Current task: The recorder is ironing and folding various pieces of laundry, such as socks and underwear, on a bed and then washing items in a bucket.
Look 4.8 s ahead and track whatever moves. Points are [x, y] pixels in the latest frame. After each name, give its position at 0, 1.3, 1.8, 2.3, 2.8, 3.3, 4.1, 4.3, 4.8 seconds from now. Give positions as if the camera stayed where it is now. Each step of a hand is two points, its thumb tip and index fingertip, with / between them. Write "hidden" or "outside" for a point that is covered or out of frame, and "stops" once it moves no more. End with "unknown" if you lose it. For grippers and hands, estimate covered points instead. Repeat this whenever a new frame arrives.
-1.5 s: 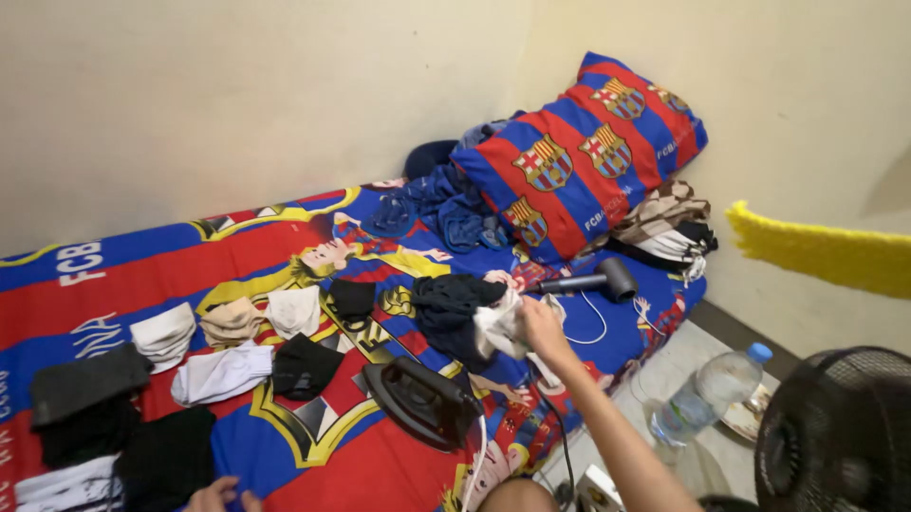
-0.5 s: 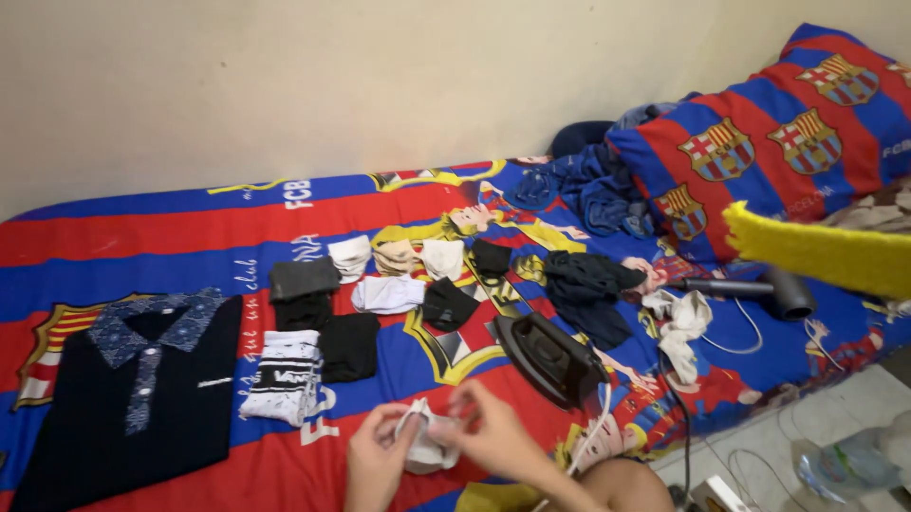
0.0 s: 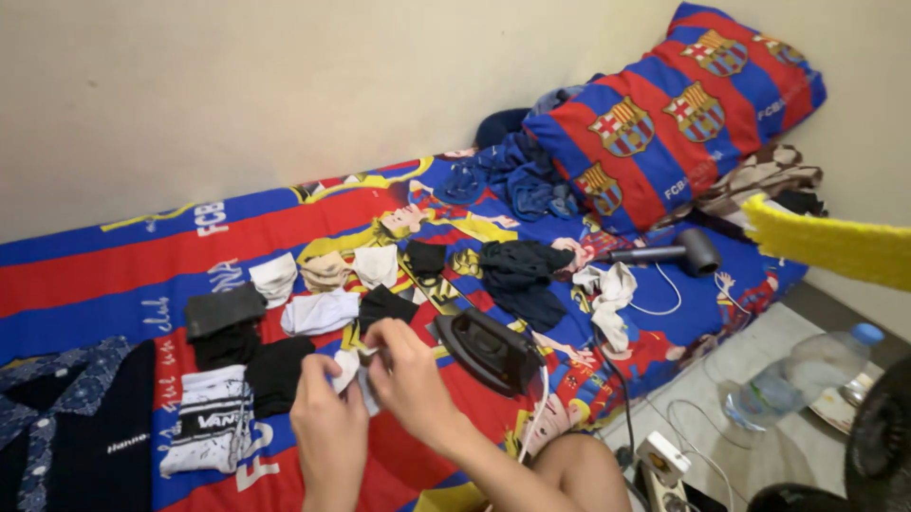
light grey sock: [356, 377] [366, 409] [380, 419] [372, 439] [381, 415] [382, 429] [368, 416] [378, 413] [366, 436]
left hand: [359, 385]/[337, 373] [360, 430]/[352, 433] [367, 434]/[357, 410] [348, 420]/[364, 410] [339, 421]/[343, 419] [302, 452]/[330, 421] [345, 432]/[329, 406] [359, 428]/[346, 404] [350, 407]/[358, 417]
right hand: [375, 364]/[372, 349] [382, 412]/[382, 398] [391, 405]/[390, 388] [392, 416]/[372, 425] [404, 382]/[386, 394] [421, 360]/[406, 365] [389, 388]/[385, 386] [392, 379]/[384, 371] [383, 405]/[376, 391]

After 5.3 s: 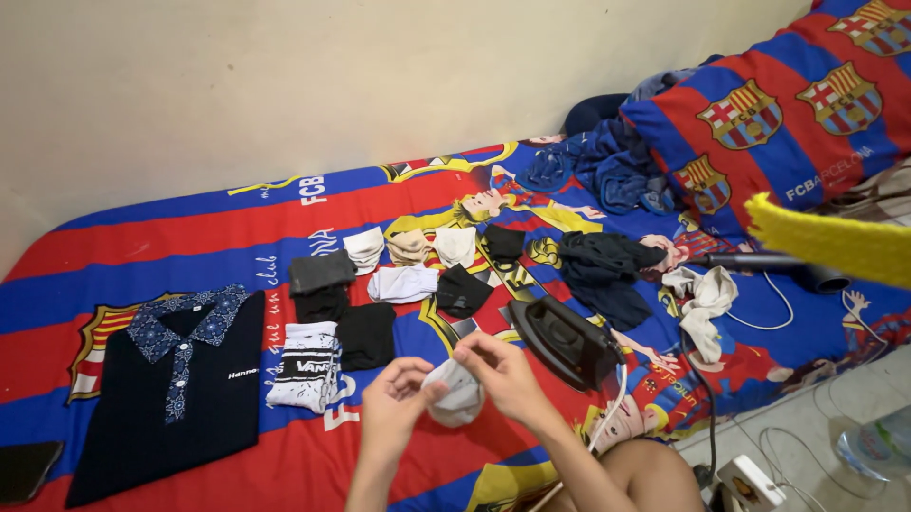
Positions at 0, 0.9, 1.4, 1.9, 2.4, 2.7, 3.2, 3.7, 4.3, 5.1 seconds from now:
light grey sock: [453, 393] [459, 407] [443, 366] [445, 402] [451, 381] [461, 368] [458, 367] [455, 368] [435, 391] [421, 400]
black clothes iron: [564, 341] [564, 341] [564, 341] [564, 341] [564, 341] [564, 341] [556, 336] [559, 345] [473, 381] [466, 397]
left hand: [440, 384]/[430, 370] [455, 412]/[441, 370] [400, 421]/[397, 404] [410, 419]/[388, 392] [389, 389]/[388, 382] [422, 377]/[427, 351] [407, 370]/[400, 374] [437, 416]/[431, 402] [428, 389]/[420, 399] [428, 414]/[400, 392]
right hand: [458, 355]/[456, 361] [467, 332]/[462, 345] [504, 312]/[499, 328] [489, 380]/[501, 375] [497, 338]/[503, 337] [496, 322]/[504, 314] [540, 312]/[563, 305] [544, 315]/[563, 316] [454, 348]/[478, 345] [445, 365]/[471, 362]

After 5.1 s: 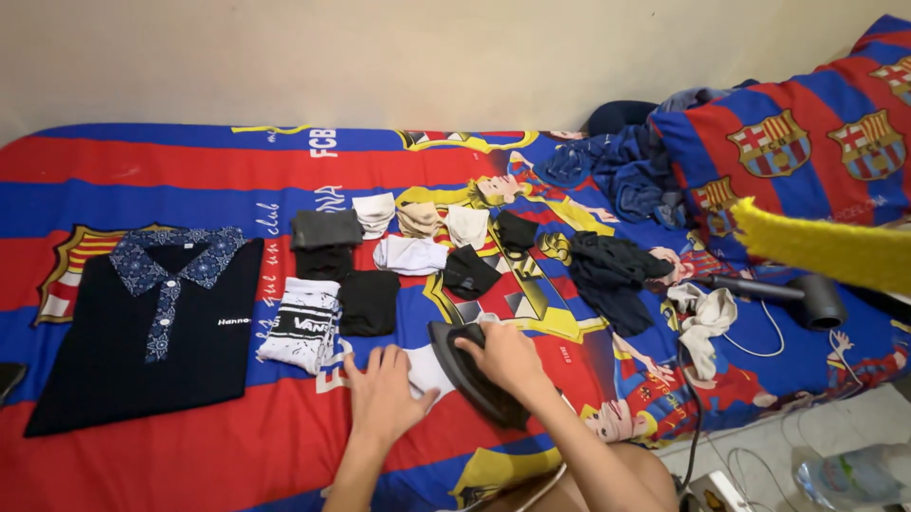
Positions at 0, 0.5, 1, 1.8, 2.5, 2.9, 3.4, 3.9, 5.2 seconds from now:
light grey sock: [427, 371] [431, 371] [432, 359] [438, 359] [470, 330] [466, 338] [453, 358] [450, 362] [451, 365]
black clothes iron: [480, 373] [484, 373] [491, 353] [502, 337] [440, 386] [440, 398] [550, 341] [594, 331] [594, 331]
left hand: [434, 386]/[408, 360] [439, 393]/[399, 358] [416, 385]/[402, 357] [424, 403]/[396, 358] [419, 407]/[378, 346] [424, 402]/[389, 351] [428, 406]/[400, 365] [409, 388]/[379, 359] [438, 387]/[437, 361]
right hand: [457, 339]/[482, 339] [465, 340]/[487, 338] [474, 327]/[498, 331] [492, 316]/[516, 318] [423, 354]/[449, 356] [425, 363]/[451, 363] [534, 302]/[562, 306] [496, 326]/[514, 312] [466, 343]/[459, 341]

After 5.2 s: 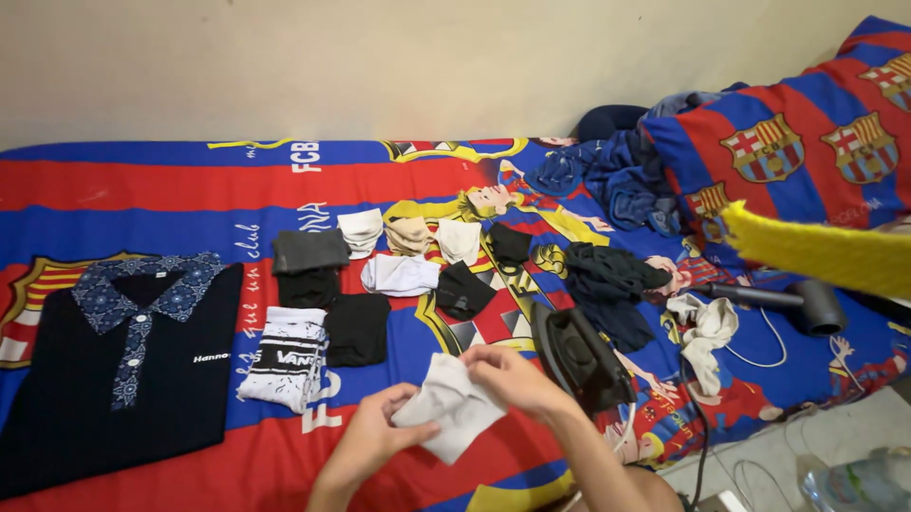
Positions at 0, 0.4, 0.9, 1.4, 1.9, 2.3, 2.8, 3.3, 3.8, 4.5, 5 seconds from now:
light grey sock: [450, 407] [465, 393] [518, 278] [524, 287] stops
cream sock: [709, 337] [709, 337] [709, 337] [706, 321] [688, 330] [530, 371] [527, 383] [514, 305] [468, 377] [447, 379] [449, 376]
black clothes iron: [579, 356] [579, 356] [579, 356] [579, 356] [579, 356] [579, 356] [579, 356] [579, 356] [578, 353] [481, 381] [484, 374]
left hand: [436, 429]/[434, 398] [444, 405]/[449, 395] [427, 389]/[427, 376] [418, 399]/[421, 388] [443, 402]/[430, 379] [463, 401]/[462, 382] [509, 364]/[491, 338] [489, 303]/[495, 290] [442, 398]/[438, 394] [432, 406]/[424, 403] [432, 405]/[425, 397]
right hand: [465, 380]/[457, 377] [467, 353]/[463, 361] [524, 289]/[523, 279] [681, 338]/[699, 326] [720, 309]/[708, 302] [594, 327]/[591, 322] [536, 363]/[533, 349] [552, 325]/[547, 291] [561, 322]/[593, 305] [462, 336]/[486, 339] [469, 333]/[492, 336]

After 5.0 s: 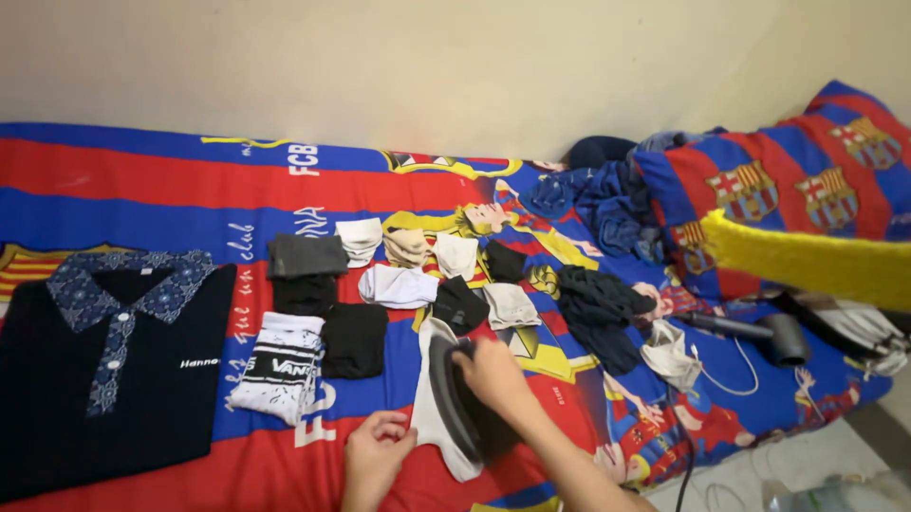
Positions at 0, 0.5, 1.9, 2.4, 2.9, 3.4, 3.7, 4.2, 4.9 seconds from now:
cream sock: [430, 398] [426, 411] [433, 407] [432, 426] [442, 410] [443, 395] [438, 403] [439, 387] [433, 409]
black clothes iron: [468, 398] [465, 426] [487, 426] [459, 395] [554, 415] [585, 391] stops
left hand: [413, 431]/[404, 421] [418, 450]/[405, 444] [404, 451]/[400, 431] [401, 446]/[397, 435] [406, 449]/[403, 439] [401, 448]/[422, 415] [399, 448]/[399, 435] [427, 394]/[396, 382] [420, 401]/[394, 390]
right hand: [453, 355]/[477, 358] [446, 380]/[465, 379] [471, 378]/[495, 378] [443, 369]/[458, 354] [535, 410]/[542, 384] [472, 473]/[457, 442] [462, 453]/[453, 435] [440, 360]/[446, 334] [450, 441]/[443, 415]

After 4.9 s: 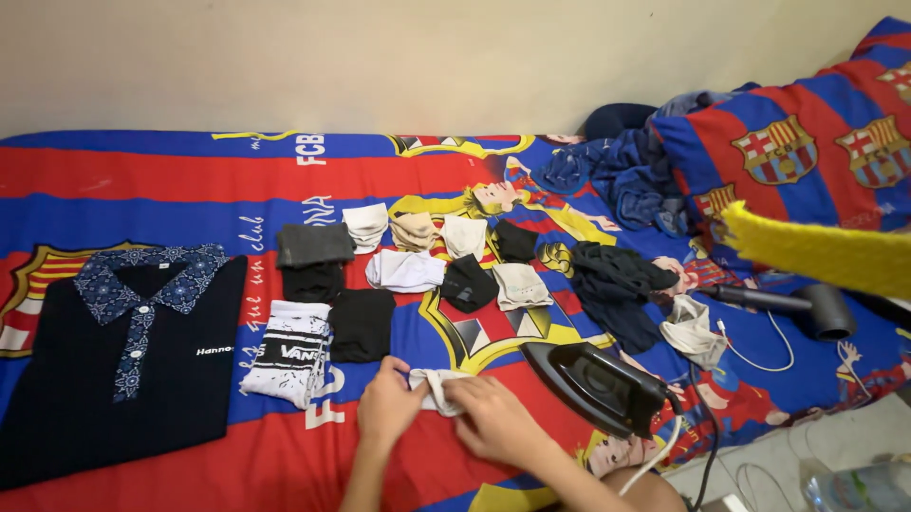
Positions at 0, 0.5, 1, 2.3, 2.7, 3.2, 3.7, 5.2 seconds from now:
cream sock: [440, 390] [507, 210] [465, 201] [478, 229] stops
white sock: [692, 331] [692, 331] [692, 331] [505, 412] [457, 401] [456, 397] [476, 434] [461, 373]
left hand: [429, 382]/[404, 372] [407, 401]/[404, 394] [417, 395]/[410, 385] [486, 433]/[481, 384] [402, 408]/[387, 400] [471, 398]/[471, 389] [458, 406]/[471, 407] [467, 410]/[443, 373]
right hand: [456, 421]/[448, 396] [507, 223]/[513, 215] [446, 209]/[461, 218] [560, 356]/[540, 360] [523, 360]/[515, 360] [517, 438]/[493, 397] [503, 425]/[504, 401] [474, 407]/[493, 389]

